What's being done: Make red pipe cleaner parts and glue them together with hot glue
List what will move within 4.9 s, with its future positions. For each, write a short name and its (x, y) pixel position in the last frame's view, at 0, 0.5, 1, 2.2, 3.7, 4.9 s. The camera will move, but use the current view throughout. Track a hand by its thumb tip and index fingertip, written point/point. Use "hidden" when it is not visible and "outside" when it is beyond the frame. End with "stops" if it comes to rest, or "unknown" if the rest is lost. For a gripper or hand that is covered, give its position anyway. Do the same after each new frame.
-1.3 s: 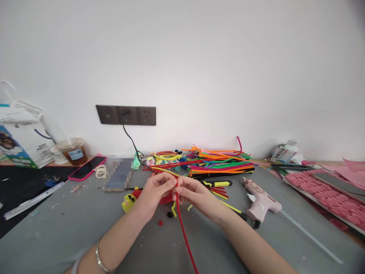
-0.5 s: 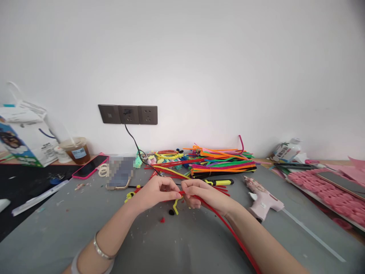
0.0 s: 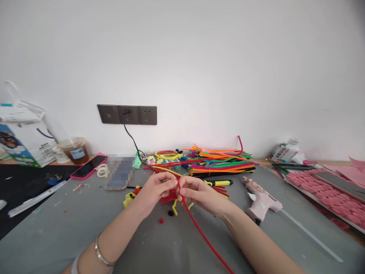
long red pipe cleaner with coiled end: (197, 226) (215, 218) (223, 220) (218, 217) (189, 218) (215, 217)
left hand: (180, 180)/(175, 186) (178, 175)/(175, 183) (183, 199)/(180, 202) (175, 172)/(172, 184) (178, 177)/(174, 185) (182, 191)/(177, 198)
right hand: (179, 190)/(181, 193) (182, 180)/(185, 190) (181, 195)/(188, 201) (182, 184)/(192, 196) (179, 186)/(182, 195) (180, 187)/(186, 198)

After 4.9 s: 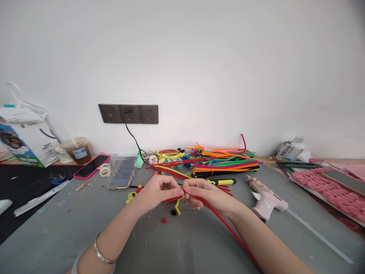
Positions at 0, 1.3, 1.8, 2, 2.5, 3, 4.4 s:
long red pipe cleaner with coiled end: (219, 217) (187, 213) (187, 209) (187, 208) (207, 211) (216, 210) (201, 210)
right hand: (183, 186)/(189, 197) (181, 184)/(185, 190) (183, 184)/(186, 190) (183, 184)/(186, 190) (183, 179)/(184, 188) (184, 176)/(188, 186) (181, 180)/(183, 187)

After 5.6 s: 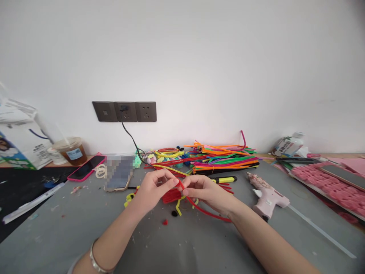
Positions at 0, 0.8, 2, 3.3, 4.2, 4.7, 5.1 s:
long red pipe cleaner with coiled end: (201, 209) (194, 211) (181, 212) (191, 217) (202, 219) (209, 229) (190, 223)
left hand: (179, 178)/(177, 187) (182, 175)/(171, 189) (181, 175)/(172, 185) (181, 179)/(176, 189) (186, 187)/(182, 192) (185, 208)/(183, 213) (182, 184)/(179, 192)
right hand: (181, 192)/(184, 194) (181, 181)/(185, 186) (179, 184)/(183, 190) (178, 189)/(185, 192) (182, 191)/(189, 197) (181, 214)/(187, 215) (181, 194)/(186, 197)

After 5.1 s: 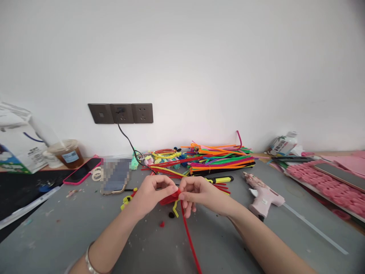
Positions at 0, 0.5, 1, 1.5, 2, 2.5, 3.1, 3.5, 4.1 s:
long red pipe cleaner with coiled end: (186, 225) (179, 216) (198, 215) (179, 196) (166, 209) (189, 222) (179, 210) (165, 202) (178, 197)
left hand: (178, 186)/(175, 193) (177, 178)/(172, 187) (180, 185)/(178, 189) (177, 189)/(177, 196) (176, 179)/(173, 188) (183, 192)/(179, 193) (175, 178)/(171, 185) (174, 177)/(171, 185) (173, 173)/(176, 181)
right hand: (177, 196)/(182, 198) (174, 186)/(181, 190) (175, 191)/(183, 194) (175, 194)/(182, 196) (172, 187)/(177, 192) (176, 196)/(187, 198) (174, 185)/(179, 191) (174, 184)/(178, 188) (179, 179)/(184, 183)

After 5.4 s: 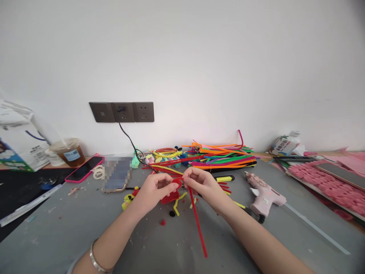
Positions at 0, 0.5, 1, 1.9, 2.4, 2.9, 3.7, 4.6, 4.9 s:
long red pipe cleaner with coiled end: (194, 209) (186, 214) (196, 202) (161, 205) (158, 206) (167, 215) (169, 199) (169, 210) (166, 211)
red woven pipe cleaner piece: (170, 196) (170, 196) (170, 196) (170, 196) (170, 196) (170, 196) (170, 196) (169, 179) (168, 181)
left hand: (180, 183)/(174, 190) (182, 186)/(177, 189) (186, 192)/(179, 197) (180, 177)/(172, 187) (180, 177)/(174, 188) (183, 188)/(179, 195) (174, 178)/(176, 182) (176, 183)/(176, 174) (176, 183)/(177, 177)
right hand: (181, 176)/(185, 182) (178, 180)/(183, 185) (180, 177)/(186, 182) (175, 185)/(181, 189) (177, 184)/(180, 187) (176, 195)/(184, 197) (182, 179)/(186, 184) (181, 183)/(186, 190) (179, 184)/(183, 191)

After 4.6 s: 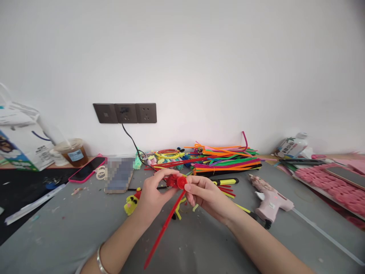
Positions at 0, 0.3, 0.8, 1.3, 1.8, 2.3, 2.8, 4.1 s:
long red pipe cleaner with coiled end: (172, 212) (168, 213) (166, 214) (166, 220) (186, 203) (193, 198) (194, 205) (163, 209)
red woven pipe cleaner piece: (172, 181) (171, 183) (171, 183) (173, 185) (175, 186) (175, 188) (173, 193) (171, 198)
left hand: (178, 185)/(178, 176) (178, 185)/(179, 179) (179, 184)/(181, 173) (179, 187)/(189, 182) (180, 186)/(182, 178) (182, 188)/(183, 179) (183, 200)/(183, 186) (182, 181)/(176, 187)
right hand: (184, 185)/(189, 193) (182, 186)/(186, 194) (179, 186)/(187, 195) (181, 186)/(191, 196) (186, 175)/(188, 183) (187, 178)/(183, 176) (188, 175)/(186, 174) (177, 194)/(182, 191)

